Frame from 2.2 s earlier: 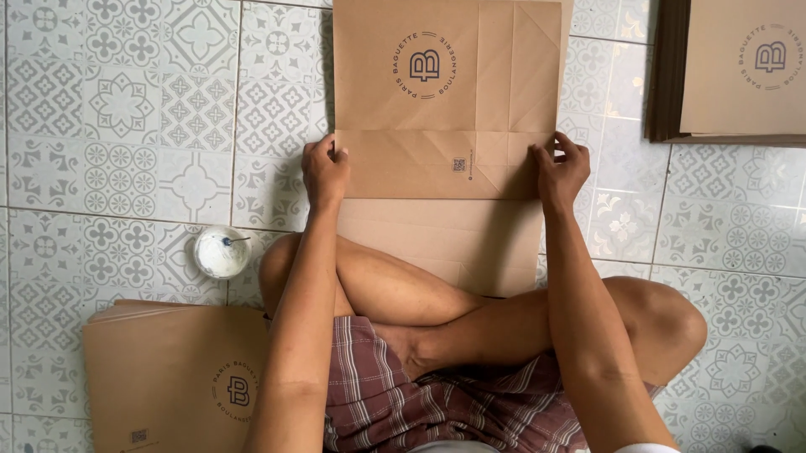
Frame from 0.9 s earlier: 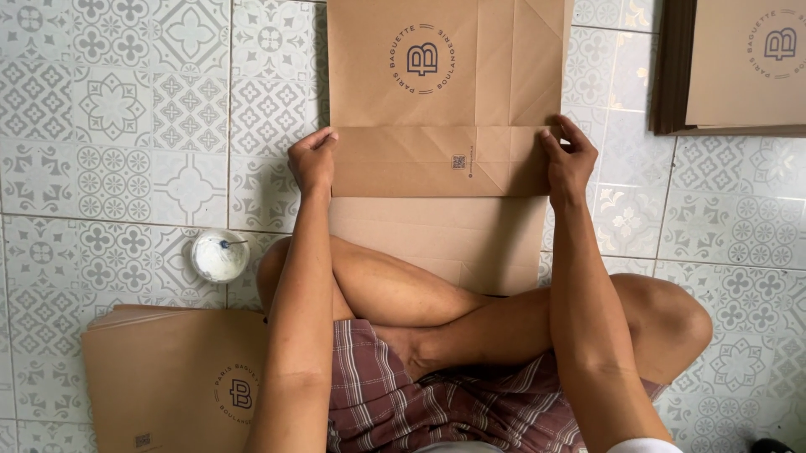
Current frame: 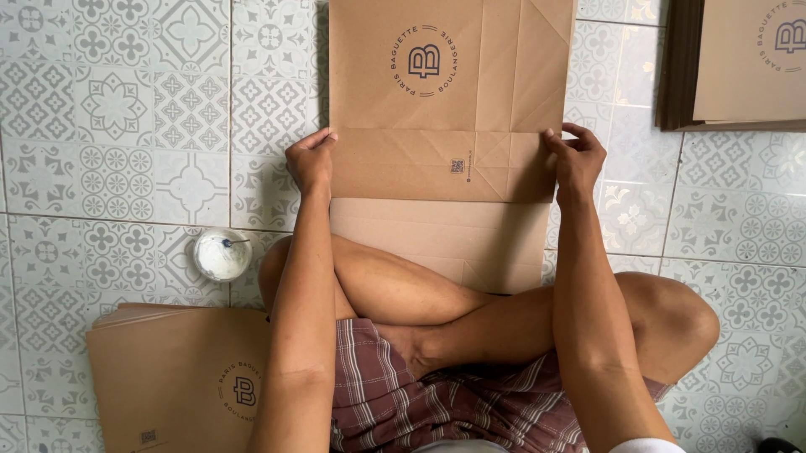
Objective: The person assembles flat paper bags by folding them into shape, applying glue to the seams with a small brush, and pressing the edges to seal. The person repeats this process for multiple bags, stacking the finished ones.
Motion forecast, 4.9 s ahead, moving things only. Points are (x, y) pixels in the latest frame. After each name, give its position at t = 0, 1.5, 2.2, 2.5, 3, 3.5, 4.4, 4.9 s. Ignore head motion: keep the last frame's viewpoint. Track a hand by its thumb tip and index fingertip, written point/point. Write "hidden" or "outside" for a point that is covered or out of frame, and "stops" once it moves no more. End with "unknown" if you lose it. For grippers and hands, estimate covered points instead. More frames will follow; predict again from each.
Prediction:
left hand: (336, 135)/(328, 130) (336, 134)/(329, 126) (376, 147)/(385, 126) (487, 184)/(468, 138) (416, 177)/(405, 131) (322, 142)/(300, 117) (386, 168)/(390, 135) (386, 168)/(390, 136)
right hand: (544, 131)/(559, 127) (441, 173)/(455, 139) (441, 173)/(467, 135) (451, 179)/(467, 138) (442, 172)/(467, 133) (442, 172)/(467, 134) (447, 157)/(450, 131) (464, 146)/(469, 126)

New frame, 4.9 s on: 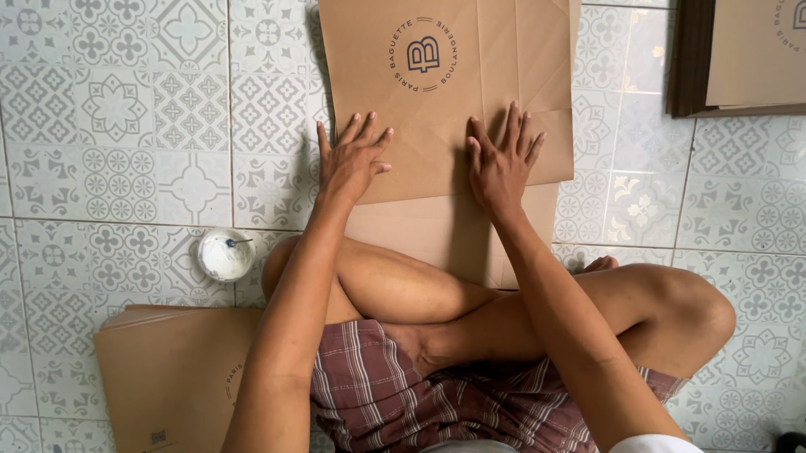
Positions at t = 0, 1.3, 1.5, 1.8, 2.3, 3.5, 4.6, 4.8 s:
brown paper bag with logo: (450, 79) (448, 82) (446, 83) (448, 80) (446, 78) (443, 77) (453, 96) (455, 95)
left hand: (389, 164)/(392, 131) (390, 166)/(390, 133) (386, 165)/(386, 132) (331, 128)/(334, 102) (339, 145)/(333, 128) (384, 168)/(373, 121) (453, 55)/(426, 17) (452, 23)/outside
right hand: (469, 140)/(473, 119) (555, 124)/(557, 108) (571, 127)/(577, 114) (572, 122)/(580, 112) (558, 125)/(576, 113) (443, 190)/(451, 146) (420, 181)/(430, 144) (421, 181)/(431, 143)

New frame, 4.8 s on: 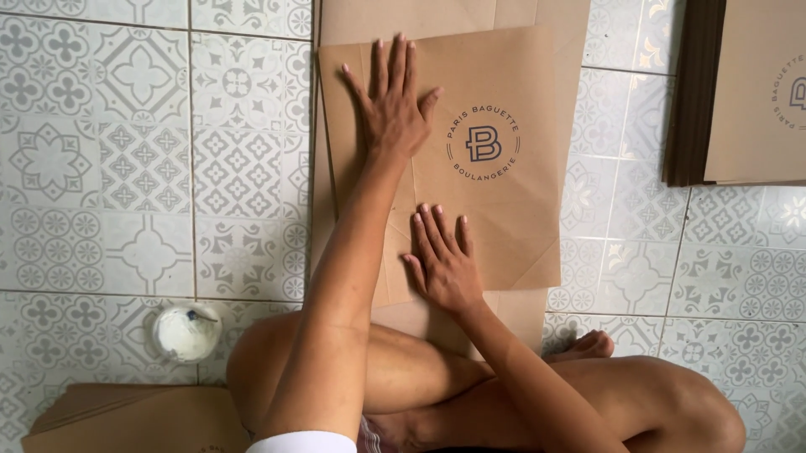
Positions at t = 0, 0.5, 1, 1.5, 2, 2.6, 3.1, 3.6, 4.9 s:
brown paper bag with logo: (443, 164) (439, 164) (443, 156) (441, 152) (444, 145) (457, 150) (413, 231) outside (208, 447)
left hand: (441, 86)/(411, 41) (458, 106)/(438, 55) (420, 209)/(404, 148) (409, 238)/(408, 196) (423, 308)/(414, 211) (371, 220)/(331, 189) (170, 351)/(142, 302) outside outside
right hand: (405, 255)/(417, 215) (403, 257)/(414, 218) (401, 258)/(423, 219) (398, 271)/(426, 220) (527, 242)/(552, 219) (565, 265)/(574, 245) outside/(518, 423) outside (184, 415)/(188, 369)

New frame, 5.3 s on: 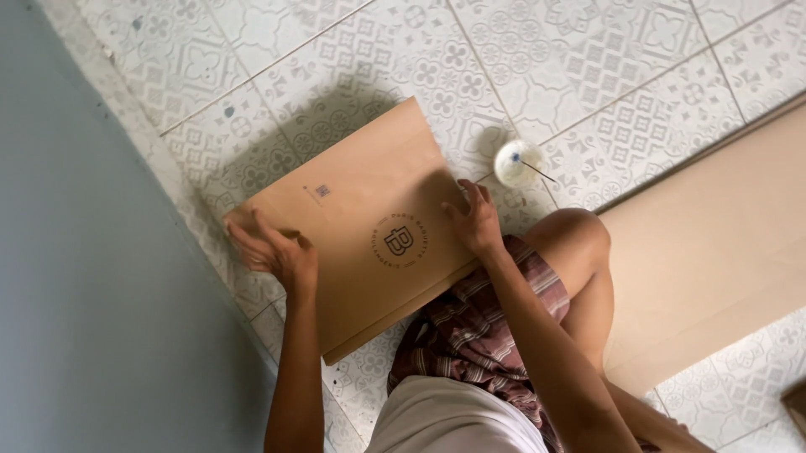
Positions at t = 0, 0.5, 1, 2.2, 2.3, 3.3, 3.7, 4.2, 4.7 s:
brown paper bag with logo: (360, 226) (356, 180) stops
long brown paper bag sheet: (718, 245) (718, 245) (713, 223) (705, 224) (708, 228) (697, 223) (727, 222) outside outside
left hand: (299, 235)/(252, 208) (613, 247)/(629, 243) (620, 204)/(603, 180) (618, 221)/(623, 188) (622, 221)/(628, 189) (680, 160)/(678, 147) (781, 151)/(768, 128) outside outside
right hand: (443, 205)/(460, 181) (679, 300)/(681, 292) (686, 347)/(692, 361) (675, 344)/(695, 348) (687, 346)/(708, 352) (805, 302)/(805, 311) outside outside outside

